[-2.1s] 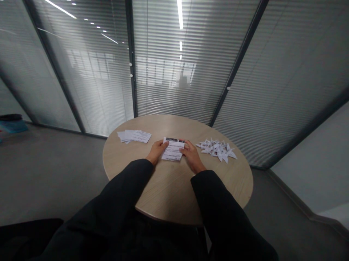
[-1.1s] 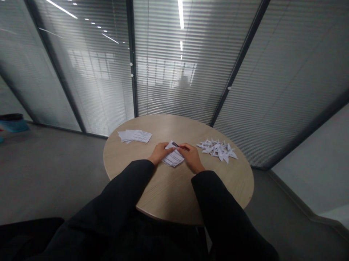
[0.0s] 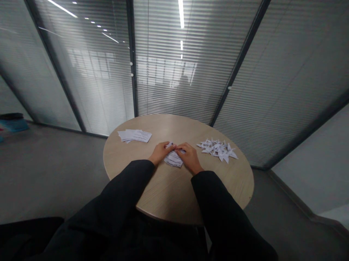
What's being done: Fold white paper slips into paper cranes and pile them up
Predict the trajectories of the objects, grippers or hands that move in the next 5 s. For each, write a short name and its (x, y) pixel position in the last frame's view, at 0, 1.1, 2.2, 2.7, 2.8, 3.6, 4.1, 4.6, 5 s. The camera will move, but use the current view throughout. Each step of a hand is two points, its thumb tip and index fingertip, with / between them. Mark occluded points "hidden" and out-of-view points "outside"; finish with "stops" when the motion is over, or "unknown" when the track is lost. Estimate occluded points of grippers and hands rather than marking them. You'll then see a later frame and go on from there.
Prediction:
right hand: (176, 150)/(174, 149) (178, 147)/(177, 147) (177, 149)/(176, 147) (175, 152)/(175, 143) (174, 154)/(174, 141) (180, 146)/(179, 148) (178, 147)/(181, 151) (178, 149)/(179, 145) (180, 147)/(182, 146)

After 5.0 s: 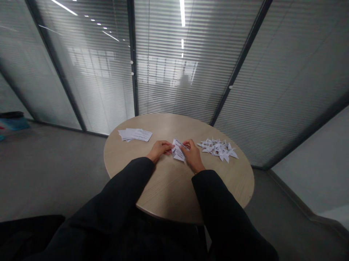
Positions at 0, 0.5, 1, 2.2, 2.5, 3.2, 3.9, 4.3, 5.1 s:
white printed paper slip: (178, 150) (177, 152) (175, 156) (170, 147) (173, 152) (177, 155) (176, 152) (175, 151) (175, 154)
left hand: (177, 146)/(173, 148) (177, 146)/(174, 147) (178, 149)/(175, 149) (165, 134)/(163, 139) (163, 131)/(172, 141) (177, 151)/(178, 146) (175, 147)/(173, 146) (175, 145)/(172, 144) (178, 146)/(176, 145)

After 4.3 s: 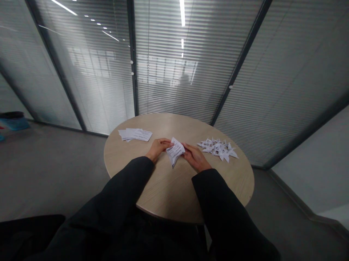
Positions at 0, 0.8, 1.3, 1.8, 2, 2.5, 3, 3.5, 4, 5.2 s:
white printed paper slip: (175, 151) (176, 154) (171, 155) (169, 151) (168, 148) (168, 147) (167, 146) (167, 147) (172, 147) (176, 145)
left hand: (175, 145)/(173, 143) (178, 146)/(177, 144) (176, 143)/(173, 145) (171, 137)/(168, 141) (168, 135)/(166, 140) (166, 134)/(165, 138) (165, 133)/(164, 137) (165, 134)/(164, 138) (173, 139)/(173, 141) (175, 140)/(173, 133)
right hand: (183, 144)/(179, 145) (177, 149)/(178, 148) (176, 148)/(175, 151) (175, 149)/(172, 152) (172, 156)/(170, 155) (171, 155)/(171, 159) (170, 157)/(170, 161) (171, 157)/(171, 161) (171, 154)/(170, 157) (174, 150)/(173, 152)

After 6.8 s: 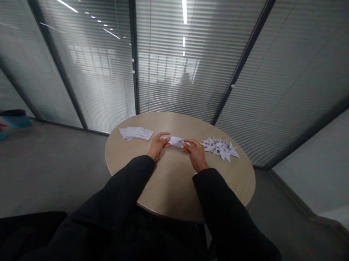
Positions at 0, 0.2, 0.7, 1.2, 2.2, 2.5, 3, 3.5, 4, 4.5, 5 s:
left hand: (172, 137)/(169, 134) (171, 137)/(167, 133) (174, 140)/(174, 140) (174, 139)/(173, 140) (168, 134)/(168, 137) (170, 136)/(167, 132) (173, 140)/(172, 136) (172, 138)/(171, 136) (170, 137)/(170, 134) (168, 137)/(168, 136) (165, 134)/(164, 135)
right hand: (182, 143)/(184, 140) (181, 145)/(184, 139) (176, 147)/(176, 149) (173, 151)/(174, 152) (174, 149)/(175, 151) (185, 141)/(186, 140) (184, 142)/(184, 137) (185, 141)/(185, 138) (188, 140)/(189, 138) (188, 141)/(188, 139) (192, 141)/(193, 136)

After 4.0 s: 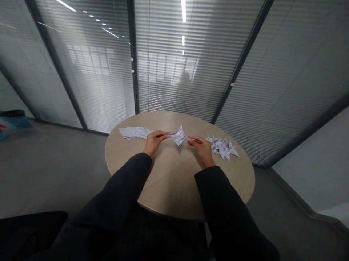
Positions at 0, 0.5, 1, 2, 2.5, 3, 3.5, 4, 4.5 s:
white printed paper slip: (179, 136) (179, 137) (176, 136) (177, 138) (176, 140) (177, 140) (175, 138) (176, 142) (176, 142)
left hand: (170, 136)/(170, 134) (168, 136)/(168, 135) (165, 133)/(164, 134) (171, 136)/(169, 134) (174, 139)/(169, 133) (173, 139)/(167, 134) (177, 144)/(175, 137) (176, 143)/(177, 142) (175, 142)/(175, 138)
right hand: (188, 140)/(189, 137) (188, 140)/(188, 138) (192, 140)/(193, 135) (186, 142)/(186, 141) (182, 144)/(182, 144) (181, 144)/(182, 144) (180, 144)/(178, 145) (181, 144)/(180, 138) (182, 143)/(182, 141)

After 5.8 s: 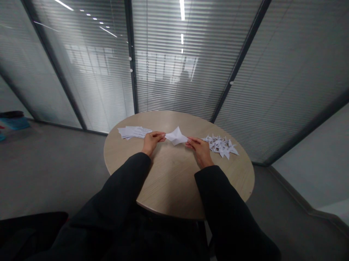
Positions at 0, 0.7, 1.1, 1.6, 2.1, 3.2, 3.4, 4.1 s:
left hand: (167, 134)/(165, 134) (169, 136)/(166, 136) (170, 137)/(166, 136) (173, 140)/(172, 139) (173, 141)/(175, 136) (171, 135)/(170, 136) stops
right hand: (187, 139)/(187, 138) (186, 140)/(188, 138) (187, 139)/(188, 138) (180, 142)/(182, 141) (185, 141)/(185, 140) (185, 138)/(185, 138) (184, 140)/(186, 137) (187, 138)/(187, 137)

